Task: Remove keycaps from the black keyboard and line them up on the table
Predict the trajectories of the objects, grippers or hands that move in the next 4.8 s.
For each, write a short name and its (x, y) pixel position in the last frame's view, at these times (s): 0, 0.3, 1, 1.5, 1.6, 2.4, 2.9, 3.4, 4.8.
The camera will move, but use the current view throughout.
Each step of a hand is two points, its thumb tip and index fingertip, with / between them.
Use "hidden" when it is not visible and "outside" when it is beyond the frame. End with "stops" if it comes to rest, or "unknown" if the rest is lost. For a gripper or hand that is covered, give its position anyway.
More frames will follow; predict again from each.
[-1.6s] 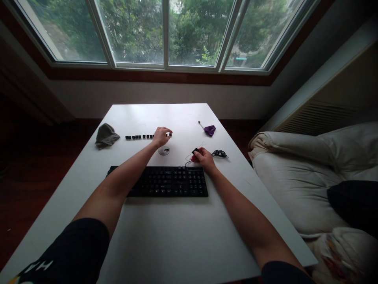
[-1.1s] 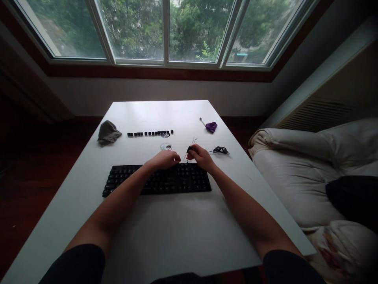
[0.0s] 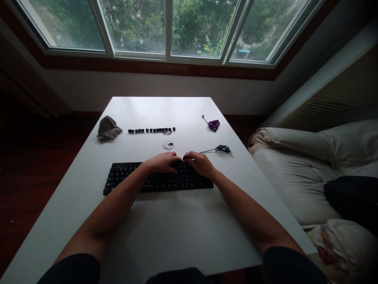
wire keycap puller with black handle: (186, 157) (188, 156) (194, 147) stops
left hand: (177, 172)/(183, 162) (183, 164)/(184, 161) (187, 159)/(186, 157) (187, 159)/(188, 157) stops
right hand: (187, 160)/(184, 159) (188, 158)/(185, 158) (194, 149)/(194, 147) (195, 148)/(194, 148) (195, 148)/(195, 148) stops

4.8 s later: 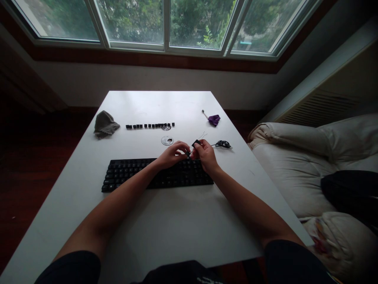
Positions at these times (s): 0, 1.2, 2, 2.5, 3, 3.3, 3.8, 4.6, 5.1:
wire keycap puller with black handle: (196, 143) (197, 142) (203, 140) (203, 141) (202, 140) (201, 141) (199, 143) (193, 153) (193, 153)
black keycap: (188, 154) (188, 152) (194, 135) (180, 124) stops
left hand: (188, 156)/(190, 153) (187, 153)/(191, 152) (193, 137)/(196, 135) (181, 124)/(181, 122) (179, 125)/(179, 122) (180, 125)/(181, 122) (185, 159)/(186, 158) (187, 162)/(190, 159) (187, 162)/(191, 160)
right hand: (195, 143)/(197, 145) (196, 142)/(198, 145) (202, 140)/(204, 142) (202, 141)/(203, 143) (201, 141)/(203, 143) (201, 141)/(203, 143) (198, 144)/(198, 145) (191, 156)/(191, 157) (191, 155)/(191, 157)

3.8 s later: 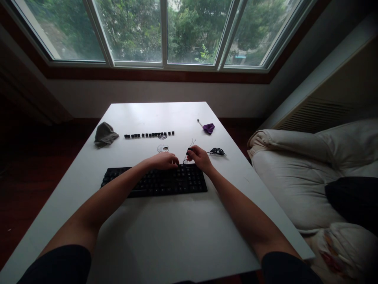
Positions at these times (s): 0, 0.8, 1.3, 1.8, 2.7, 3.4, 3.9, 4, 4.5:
wire keycap puller with black handle: (189, 151) (184, 160) (184, 160) (187, 154) (188, 150) (186, 152) (198, 147) stops
black keycap: hidden hidden hidden (184, 164) (184, 162) (183, 162) (173, 149) (174, 145) (178, 133)
left hand: (177, 166)/(178, 166) (178, 169)/(181, 166) (179, 169)/(183, 167) (181, 166)/(183, 165) (181, 164)/(183, 157) (181, 164)/(184, 160) (173, 149)/(176, 148) (173, 146)/(175, 144) (178, 134)/(181, 132)
right hand: (188, 151)/(189, 152) (181, 163)/(182, 164) (182, 162)/(182, 164) (185, 155)/(186, 158) (186, 150)/(188, 156) (183, 152)/(185, 158) (196, 145)/(197, 151) stops

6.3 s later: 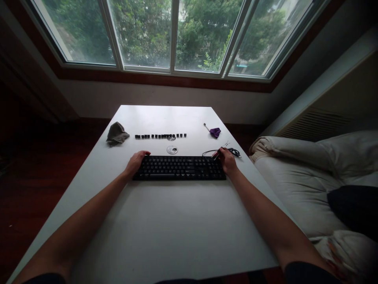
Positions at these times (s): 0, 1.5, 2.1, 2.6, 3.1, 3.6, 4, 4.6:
wire keycap puller with black handle: (220, 151) (142, 144) (145, 147) (147, 144) (148, 145) (151, 144) stops
black keycap: hidden hidden hidden (141, 151) (142, 152) (142, 153) (130, 147) (130, 138)
left hand: (145, 152)/(150, 155) (140, 155)/(143, 152) (141, 155)/(145, 153) (142, 153)/(145, 153) (144, 155)/(144, 147) (145, 156)/(146, 153) (134, 148)/(134, 145) (132, 141)/(132, 138)
right hand: (221, 147)/(221, 151) (142, 147)/(141, 146) (144, 150)/(143, 150) (145, 147)/(146, 147) (147, 146)/(149, 147) (149, 145)/(152, 146) stops

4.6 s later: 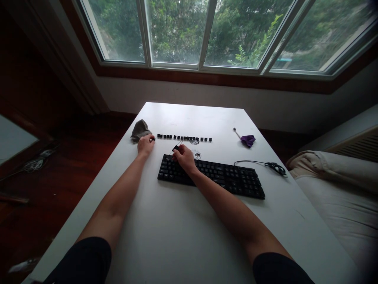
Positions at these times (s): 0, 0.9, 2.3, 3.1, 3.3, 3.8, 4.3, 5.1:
wire keycap puller with black handle: (175, 148) (176, 149) (168, 153) (173, 149) stops
black keycap: hidden hidden hidden (167, 158) (168, 159) (168, 158) (168, 158) (155, 143)
left hand: (154, 141)/(155, 138) (154, 140)/(156, 138) (167, 161)/(169, 159) (168, 158)/(170, 156) (168, 159)/(170, 152) (168, 161)/(171, 154) (169, 161)/(173, 158) (156, 143)/(158, 141)
right hand: (174, 150)/(176, 152) (174, 150)/(176, 151) (169, 157)/(168, 156) (173, 151)/(173, 150) stops

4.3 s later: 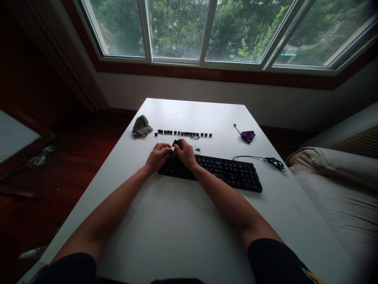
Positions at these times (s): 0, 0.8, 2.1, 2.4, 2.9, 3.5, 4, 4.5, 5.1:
black keycap: (169, 151) (156, 138) (159, 135) stops
left hand: (169, 155)/(173, 152) (157, 138)/(159, 136) (158, 137)/(161, 135) (161, 147)/(165, 147) (169, 155)/(171, 152) (171, 156)/(173, 155) (171, 155)/(174, 154) (171, 154)/(174, 148) (172, 154)/(175, 149)

